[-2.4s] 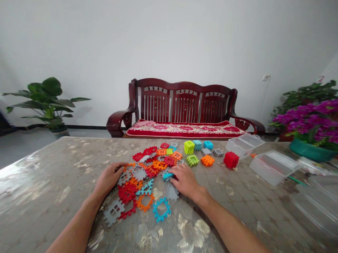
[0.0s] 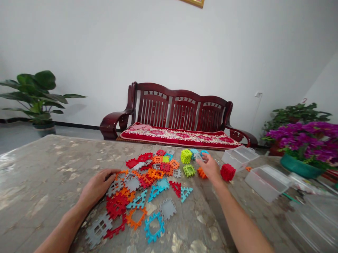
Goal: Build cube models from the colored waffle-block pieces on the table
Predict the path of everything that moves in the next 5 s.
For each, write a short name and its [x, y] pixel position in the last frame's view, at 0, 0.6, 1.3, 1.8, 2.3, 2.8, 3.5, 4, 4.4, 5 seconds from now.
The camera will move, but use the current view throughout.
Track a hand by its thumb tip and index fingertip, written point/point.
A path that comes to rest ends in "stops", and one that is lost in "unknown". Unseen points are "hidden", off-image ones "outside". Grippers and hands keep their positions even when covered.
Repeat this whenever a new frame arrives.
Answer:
small gray square waffle piece: [177, 173] [177, 173] [177, 173] [177, 173] [177, 173] [176, 180] [187, 185] [188, 191] [201, 163] [201, 161]
right hand: [197, 160]/[200, 154] [200, 159]/[206, 156] [200, 162]/[205, 161] [199, 164]/[202, 160] [183, 171]/[180, 170] [182, 185]/[176, 182] [191, 190]/[183, 173] [189, 196]/[189, 185] [201, 169]/[201, 160] [201, 163]/[204, 154]

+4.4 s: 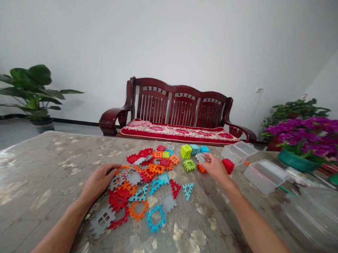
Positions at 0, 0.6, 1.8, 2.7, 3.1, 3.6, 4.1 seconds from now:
small orange square waffle piece: [174, 160] [174, 160] [174, 160] [186, 171] [193, 179] stops
right hand: [201, 164]/[201, 155] [201, 158]/[204, 150] [186, 160]/[184, 155] [184, 175]/[182, 167] [192, 183]/[192, 178] [196, 169]/[191, 166] [193, 168]/[189, 166]

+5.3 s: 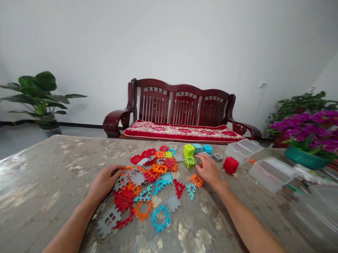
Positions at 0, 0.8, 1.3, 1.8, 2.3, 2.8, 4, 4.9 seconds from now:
stack of orange waffle pieces: [201, 165] [207, 165] [206, 165] [212, 167] [213, 170] stops
right hand: [199, 165]/[196, 157] [204, 167]/[212, 158] [202, 167]/[210, 161] [209, 168]/[217, 162] [200, 183]/[196, 174] [199, 178]/[198, 173] [184, 180]/[181, 177] [169, 183]/[167, 178]

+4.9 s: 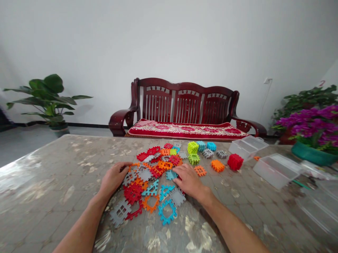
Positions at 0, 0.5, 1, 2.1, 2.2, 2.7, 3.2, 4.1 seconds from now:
light blue solid square waffle piece: [172, 174] [181, 172] [182, 174] [183, 173] [182, 173] [179, 173] [201, 145] [200, 142]
right hand: [174, 179]/[172, 174] [185, 165]/[183, 169] [183, 180]/[182, 171] [184, 180]/[185, 171] [186, 178]/[185, 171] [178, 177]/[181, 170] [198, 151]/[200, 143] [199, 145]/[203, 138]

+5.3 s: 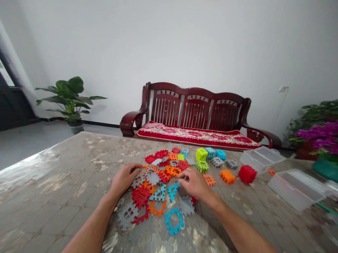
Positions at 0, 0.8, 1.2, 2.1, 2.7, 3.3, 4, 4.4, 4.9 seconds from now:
small blue square waffle piece: [184, 155] [183, 156] [181, 157] [181, 159] [182, 166] [181, 166] [200, 155] [223, 148] [221, 151]
right hand: [180, 179]/[178, 178] [185, 159]/[182, 158] [184, 158]/[181, 159] [184, 161]/[182, 157] [186, 170]/[184, 163] [183, 170]/[180, 160] [199, 160]/[197, 151] [222, 149]/[224, 151] [218, 151]/[223, 151]

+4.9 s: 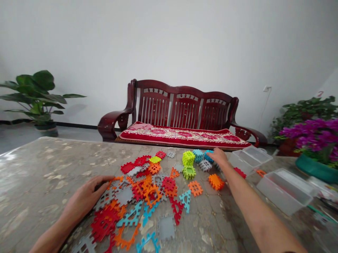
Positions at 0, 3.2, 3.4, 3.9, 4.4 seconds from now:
stack of red waffle pieces: [239, 174] [239, 174] [239, 174] [239, 174] [242, 181]
right hand: [207, 153]/[213, 152] [216, 166]/[216, 159] [212, 184]/[216, 171] [210, 185]/[211, 177] [233, 182]/[239, 176]

